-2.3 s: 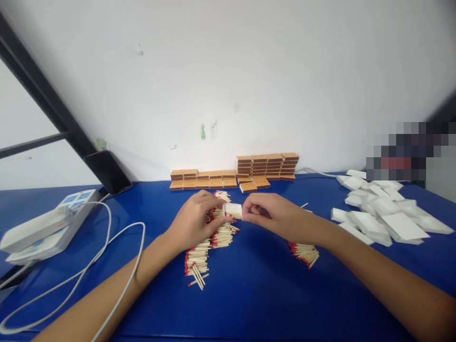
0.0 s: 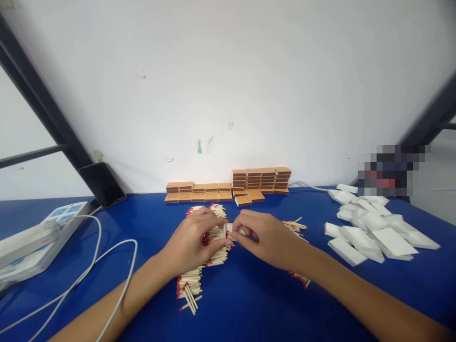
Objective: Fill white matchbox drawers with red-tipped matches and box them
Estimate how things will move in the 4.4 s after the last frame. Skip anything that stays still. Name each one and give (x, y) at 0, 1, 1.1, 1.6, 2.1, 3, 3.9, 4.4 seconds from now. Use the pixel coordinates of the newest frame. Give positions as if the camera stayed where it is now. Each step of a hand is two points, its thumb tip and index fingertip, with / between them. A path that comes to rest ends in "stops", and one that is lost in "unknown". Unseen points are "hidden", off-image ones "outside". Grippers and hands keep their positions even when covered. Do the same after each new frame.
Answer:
white matchbox drawer: (233, 230) (222, 213) (222, 214) (223, 216) (224, 216) (222, 216) (234, 226) (235, 226)
small bunch of red-tipped matches: (233, 234) (223, 216) (223, 217) (224, 219) (224, 219) (223, 219) hidden hidden
few red-tipped matches: hidden (215, 265) (215, 265) (214, 268) (215, 269) (234, 232) (236, 228) (236, 227)
left hand: (232, 241)/(232, 223) (220, 222)/(216, 209) (220, 222)/(217, 209) (221, 223)/(218, 209) (221, 224)/(218, 210) (220, 226)/(217, 211) (233, 239)/(230, 220) (233, 237)/(230, 221)
right hand: (235, 233)/(237, 237) (228, 265)/(229, 270) (227, 265)/(228, 271) (224, 267)/(226, 273) (221, 268)/(221, 275) (239, 230)/(241, 234) (241, 225)/(242, 228) (239, 224)/(240, 227)

